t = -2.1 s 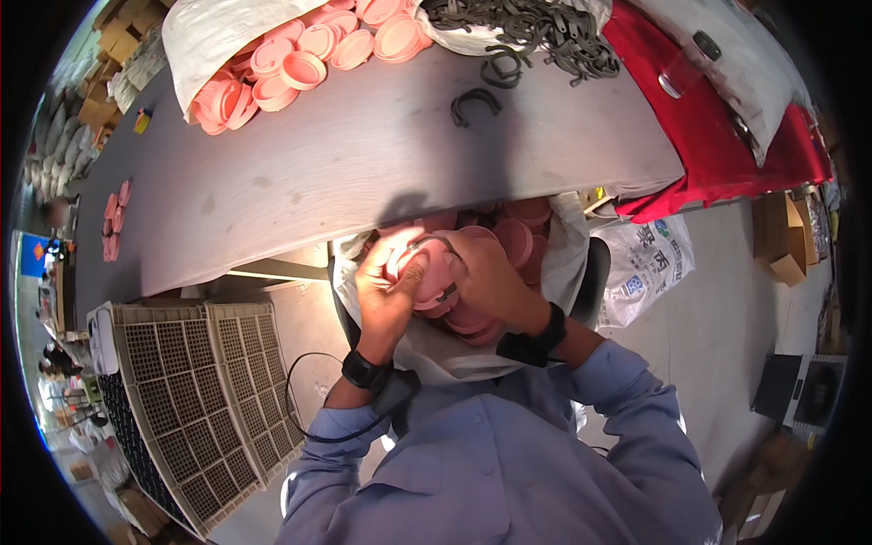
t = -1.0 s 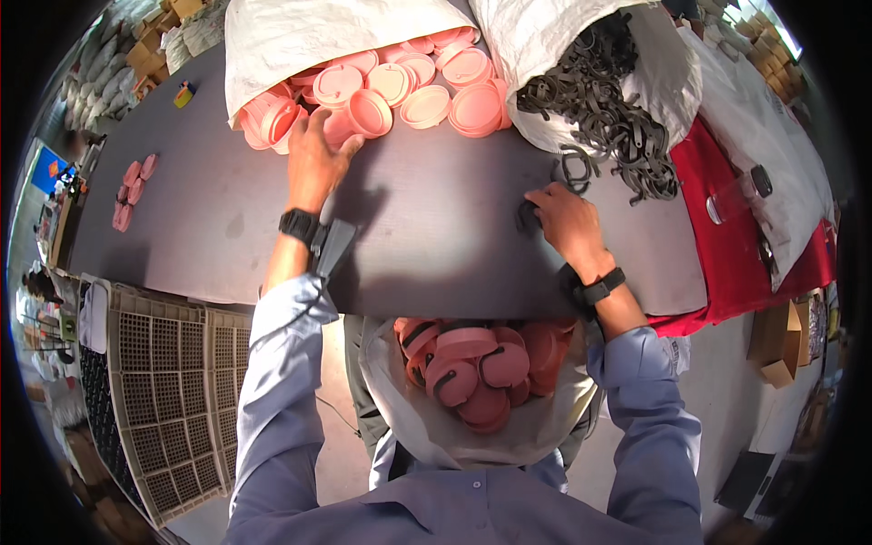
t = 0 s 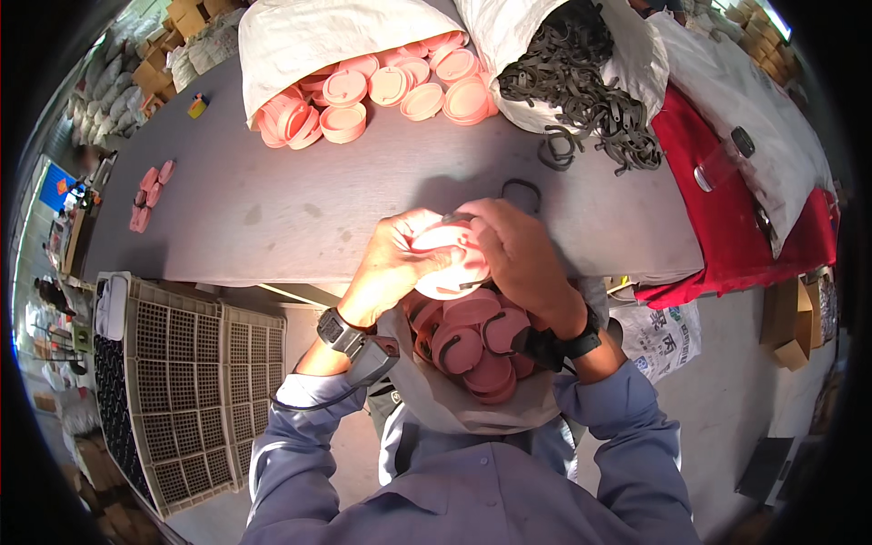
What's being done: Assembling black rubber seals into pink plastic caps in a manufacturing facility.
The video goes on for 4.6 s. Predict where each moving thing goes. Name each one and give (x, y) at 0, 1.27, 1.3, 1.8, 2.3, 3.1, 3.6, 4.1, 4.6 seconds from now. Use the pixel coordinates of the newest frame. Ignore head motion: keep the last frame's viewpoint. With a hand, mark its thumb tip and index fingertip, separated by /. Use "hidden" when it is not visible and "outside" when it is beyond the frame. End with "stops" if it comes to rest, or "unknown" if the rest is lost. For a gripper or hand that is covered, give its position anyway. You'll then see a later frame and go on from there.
pink plastic cap: (448, 262) (446, 299) (446, 300) (436, 282) (448, 279) (475, 320) (476, 362) stops
pink plastic cap: hidden hidden hidden hidden hidden hidden hidden (345, 119) (354, 172)
pink plastic cap: (343, 121) (343, 121) (343, 121) (343, 121) (343, 121) (343, 121) (343, 121) (362, 115) (436, 179)
black rubber seal: (456, 219) (434, 258) (434, 258) (427, 243) (459, 298) (473, 328) (463, 368) stops
black rubber seal: (522, 184) (522, 184) (522, 184) (522, 184) (522, 184) (522, 184) (522, 184) (509, 195) (507, 211)
left hand: (455, 252)/(453, 230) (448, 270)/(448, 258) (449, 270)/(449, 260) (437, 250)/(442, 241) (437, 251)/(437, 249) (474, 341)/(487, 297) (386, 197)/(377, 184) (357, 145)/(347, 129) (357, 177)/(355, 165)
right hand: (483, 225)/(469, 208) (460, 285)/(477, 265) (463, 284)/(476, 267) (470, 289)/(471, 268) (477, 298)/(473, 289) (482, 360)/(488, 319) (523, 204)/(519, 168) (513, 197)/(511, 186) (509, 215)/(507, 212)

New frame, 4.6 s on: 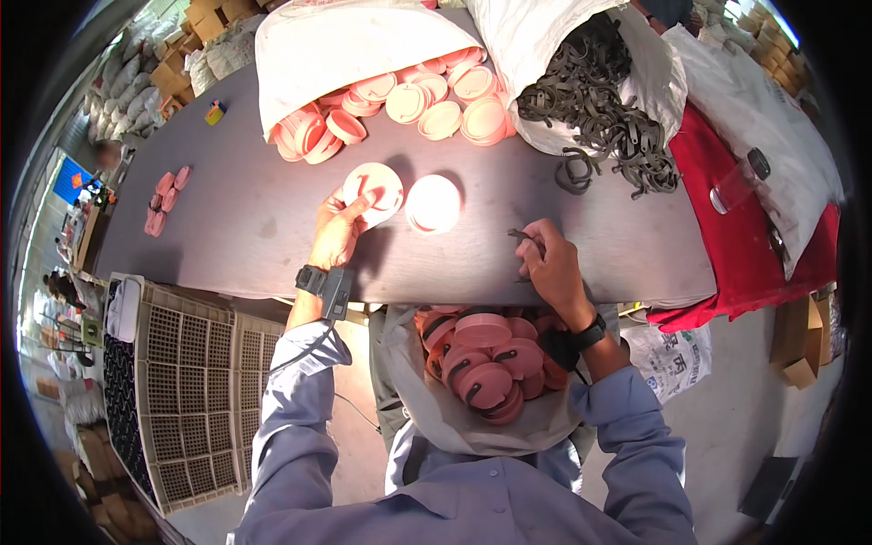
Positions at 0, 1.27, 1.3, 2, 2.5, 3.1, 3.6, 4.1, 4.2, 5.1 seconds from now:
pink plastic cap: (372, 192) (441, 315) (441, 314) (460, 306) (465, 306) (496, 309) (545, 380) hidden hidden hidden
pink plastic cap: (433, 203) (433, 203) (433, 203) (433, 203) (433, 203) (433, 203) (451, 200) (430, 196) (432, 203) (491, 304)
black rubber seal: (523, 237) (432, 280) (432, 279) (461, 292) (483, 301) (481, 275) (541, 378) hidden hidden hidden
black rubber seal: hidden hidden hidden hidden hidden hidden (572, 186) (558, 182) (558, 185) (511, 268)
left hand: (375, 197)/(372, 184) (449, 292)/(463, 289) (446, 284)/(458, 281) (446, 284)/(454, 278) (463, 298)/(467, 276) (473, 309)/(468, 267) (454, 226)/(446, 182) (440, 200)/(428, 176) (440, 205)/(428, 181) (501, 295)/(507, 262)
right hand: (526, 241)/(523, 238) (470, 305)/(470, 294) (472, 307)/(473, 295) (482, 337)/(477, 324) (473, 340)/(485, 302) (514, 356)/(514, 319) (562, 301)/(573, 282) (565, 199)/(570, 185) (563, 202)/(566, 189) (522, 298)/(512, 265)

